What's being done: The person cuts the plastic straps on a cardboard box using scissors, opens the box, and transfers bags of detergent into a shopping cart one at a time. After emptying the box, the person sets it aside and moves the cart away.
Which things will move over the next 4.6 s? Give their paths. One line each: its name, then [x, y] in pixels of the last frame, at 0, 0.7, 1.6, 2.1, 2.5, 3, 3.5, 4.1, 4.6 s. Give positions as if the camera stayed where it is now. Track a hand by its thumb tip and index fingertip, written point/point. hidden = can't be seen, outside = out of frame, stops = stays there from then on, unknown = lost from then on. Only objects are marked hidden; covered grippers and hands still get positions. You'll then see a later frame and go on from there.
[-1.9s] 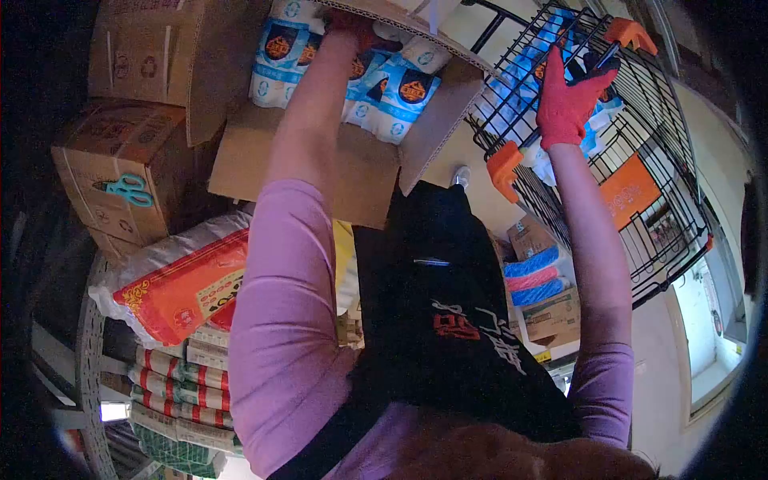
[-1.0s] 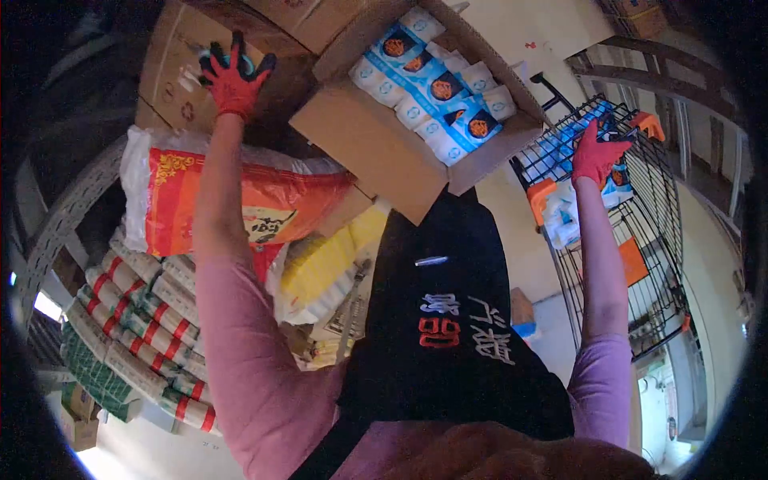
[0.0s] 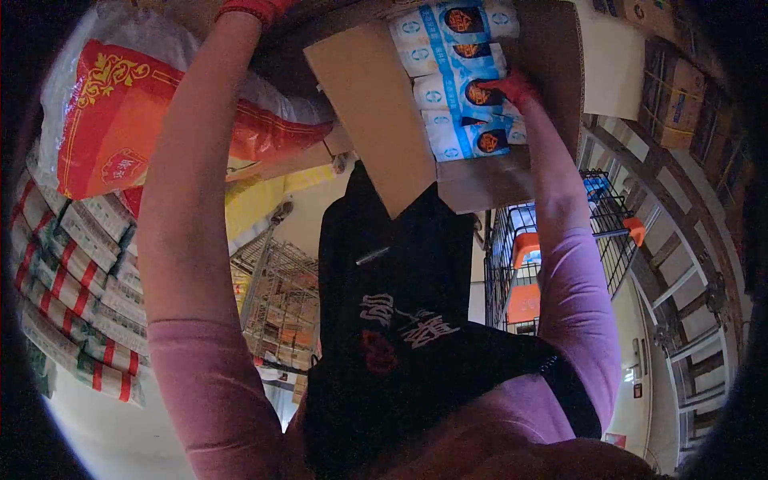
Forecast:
blue and white detergent bags: [462, 94] [461, 95] [589, 285] hidden hidden hidden hidden hidden hidden
blue and white detergent bags: [472, 138] [472, 138] [472, 138] [472, 138] [462, 131] [462, 132] [487, 131] [572, 296] [583, 273]
right hand: [477, 86]/[494, 67] [474, 89]/[487, 73] [585, 316]/[586, 309] [477, 172]/[496, 126] [485, 148]/[481, 100] [479, 130]/[478, 111] [508, 189]/[526, 171] [580, 307]/[583, 299] [513, 129]/[539, 110]

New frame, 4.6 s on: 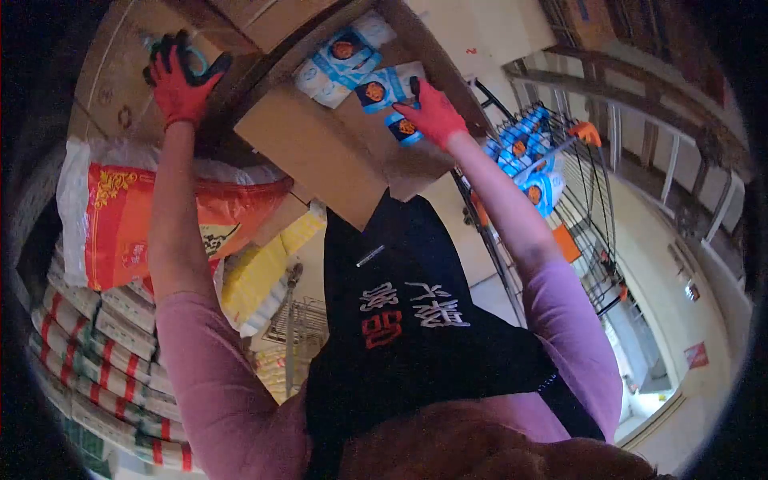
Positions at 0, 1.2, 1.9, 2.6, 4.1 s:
blue and white detergent bags: [340, 60] [339, 70] [347, 79] [336, 68] hidden
right hand: [400, 108]/[421, 82] [358, 54]/[381, 41] [351, 44]/[345, 44] [336, 37]/[329, 41] [395, 149]/[394, 122]

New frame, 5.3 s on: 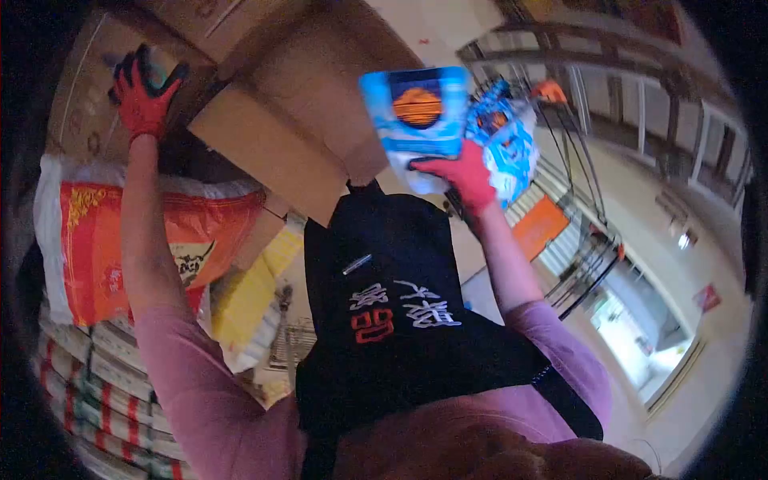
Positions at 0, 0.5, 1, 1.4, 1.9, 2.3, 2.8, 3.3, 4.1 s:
open cardboard box: [318, 108] [318, 108] [320, 106] [323, 144] [362, 240] [365, 294] [363, 305] [337, 312] [337, 312]
black shopping cart with orange corners: [534, 192] [530, 218] [533, 233] [528, 250] [524, 260] [502, 241] [502, 238] [513, 245] [532, 249]
single blue and white detergent bag: [418, 122] [483, 154] [483, 154] [483, 154] hidden hidden hidden hidden hidden
left hand: [178, 74]/[136, 53] [337, 187]/[301, 133] [369, 183]/[364, 174] [354, 226]/[350, 215] [383, 309]/[380, 303] [388, 336]/[379, 332] [373, 338]/[366, 335] [372, 355]/[365, 356] [353, 329]/[336, 331]
right hand: [421, 161]/[420, 145] [470, 228]/[481, 220] [477, 232]/[484, 233] [477, 242]/[484, 239] [475, 241]/[482, 235] [470, 217]/[477, 216] [472, 208]/[477, 209] [469, 215]/[477, 209] [474, 241]/[480, 235]

